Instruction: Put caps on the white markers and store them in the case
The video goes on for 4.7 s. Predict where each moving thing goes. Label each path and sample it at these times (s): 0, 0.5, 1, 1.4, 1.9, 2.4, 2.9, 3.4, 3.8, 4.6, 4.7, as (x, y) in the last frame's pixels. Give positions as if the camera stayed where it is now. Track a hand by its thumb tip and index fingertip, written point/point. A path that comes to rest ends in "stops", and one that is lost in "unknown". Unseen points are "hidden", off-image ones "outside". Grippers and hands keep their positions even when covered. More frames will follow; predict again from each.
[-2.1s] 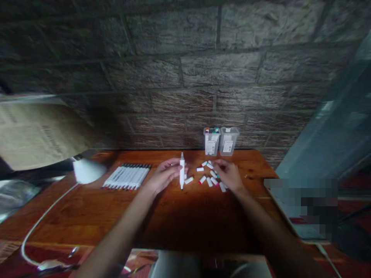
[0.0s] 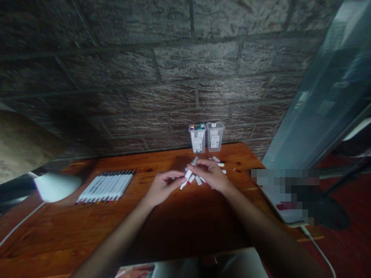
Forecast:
white marker: (188, 174) (229, 157) (222, 152) (238, 180) (207, 172) (206, 172) (212, 162) (204, 171) (203, 172) (205, 168) (204, 168)
white marker cap with green end: (222, 179) (222, 179) (222, 179) (224, 181) (192, 177) (190, 174) (182, 169) (193, 182) (193, 184) (191, 180) (191, 180)
left hand: (185, 180)/(187, 177) (181, 174)/(182, 176) (184, 178)/(185, 179) (183, 178)/(184, 181) (187, 183)/(189, 175) (188, 184)/(188, 177) (184, 174)/(182, 166) (193, 184)/(193, 178) stops
right hand: (190, 167)/(191, 170) (236, 134)/(230, 151) (211, 154)/(212, 156) (227, 185)/(225, 179) (196, 183)/(193, 175) (192, 182)/(189, 173) (207, 149)/(205, 161) (196, 159)/(200, 172) (195, 161)/(198, 173) (199, 157)/(199, 170) (198, 158)/(198, 171)

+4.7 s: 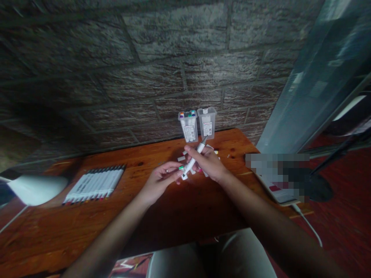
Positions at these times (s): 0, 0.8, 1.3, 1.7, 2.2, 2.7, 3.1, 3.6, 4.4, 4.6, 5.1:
white marker cap with green end: (183, 171) (174, 165) (170, 163) (172, 164) (168, 163) (168, 163) (171, 164) (173, 164) (170, 163) stops
left hand: (183, 175)/(185, 168) (173, 163)/(174, 158) (169, 160)/(169, 159) (170, 162)/(170, 161) (166, 160)/(168, 158) (165, 160)/(166, 159) (169, 161)/(169, 163) (171, 163)/(170, 163) (168, 160)/(167, 161) (168, 160)/(166, 161) (167, 160)/(168, 158)
right hand: (187, 148)/(189, 161) (192, 142)/(189, 153) (181, 157)/(183, 157) (178, 163)/(177, 162) (179, 163)/(179, 164) (179, 160)/(180, 163) (179, 161)/(180, 163) (178, 162)/(178, 162) (182, 159)/(180, 162) (181, 160)/(180, 165) (187, 150)/(188, 155)

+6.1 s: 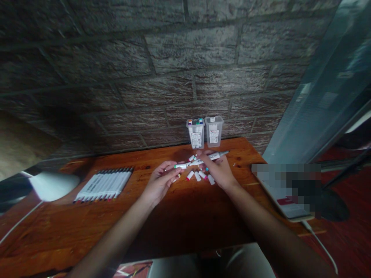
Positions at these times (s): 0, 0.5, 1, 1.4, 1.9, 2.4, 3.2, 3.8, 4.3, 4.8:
white marker cap with green end: (181, 166) (180, 165) (182, 168) (186, 170) (186, 170) (186, 170) (191, 173) stops
left hand: (181, 171)/(177, 165) (179, 169)/(176, 164) (183, 173)/(179, 168) (186, 175)/(183, 171) (187, 175)/(183, 172) (187, 176)/(184, 172) (188, 177)/(186, 175) (188, 179)/(187, 176) (189, 177)/(184, 178) (188, 175)/(190, 176)
right hand: (197, 152)/(198, 158) (196, 153)/(197, 160) (194, 154)/(194, 161) (190, 160)/(191, 166) (190, 160)/(190, 167) stops

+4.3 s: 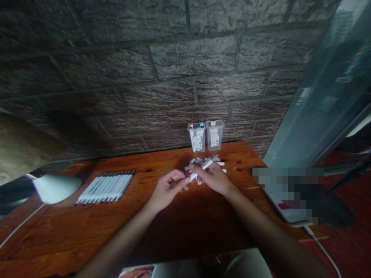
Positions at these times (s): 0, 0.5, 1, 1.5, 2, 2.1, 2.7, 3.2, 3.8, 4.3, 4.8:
left hand: (190, 180)/(186, 182) (189, 178)/(191, 179) (191, 181)/(193, 186) stops

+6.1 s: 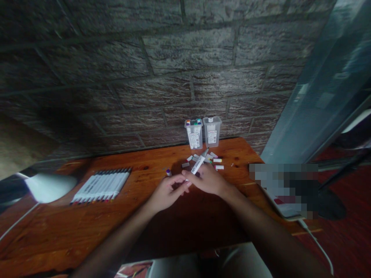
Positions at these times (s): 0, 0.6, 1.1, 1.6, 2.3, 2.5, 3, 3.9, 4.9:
white marker: (198, 165) (196, 166) (196, 167) (195, 167) (194, 170) (198, 166) (204, 160) (205, 159) (209, 157)
white marker cap with green end: (187, 181) (186, 183) (186, 183) (186, 183) (187, 185) (185, 179) (188, 173) (188, 172) (192, 169)
left hand: (191, 184)/(191, 187) (190, 186)/(190, 190) (190, 186)/(190, 190) (190, 188)/(190, 190) (190, 190)/(189, 190) (188, 183)/(188, 184) (185, 178)/(186, 175) (184, 176)/(183, 181) (121, 132)/(144, 147)
right hand: (185, 173)/(190, 181) (184, 175)/(189, 182) (186, 176)/(189, 181) (185, 176)/(189, 182) (182, 180)/(184, 184) (184, 172)/(189, 180) (187, 164)/(191, 177) (188, 162)/(194, 175) (194, 158)/(196, 168)

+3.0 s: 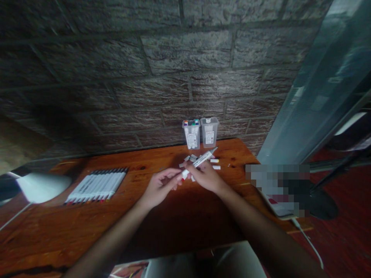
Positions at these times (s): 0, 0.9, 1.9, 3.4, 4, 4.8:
white marker: (201, 161) (202, 160) (206, 158) (186, 174) (183, 177) (188, 176)
white marker cap with green end: (185, 174) (185, 173) (189, 169) (188, 190) (177, 186) hidden
left hand: (182, 179)/(183, 175) (181, 176)/(180, 182) (119, 132)/(141, 148) (186, 163)/(182, 170) (189, 166)/(188, 168) (189, 171)/(185, 174)
right hand: (184, 165)/(188, 178) (186, 163)/(191, 175) (191, 159)/(193, 169) (181, 183)/(192, 188) (182, 184)/(187, 182) (184, 184)/(188, 184)

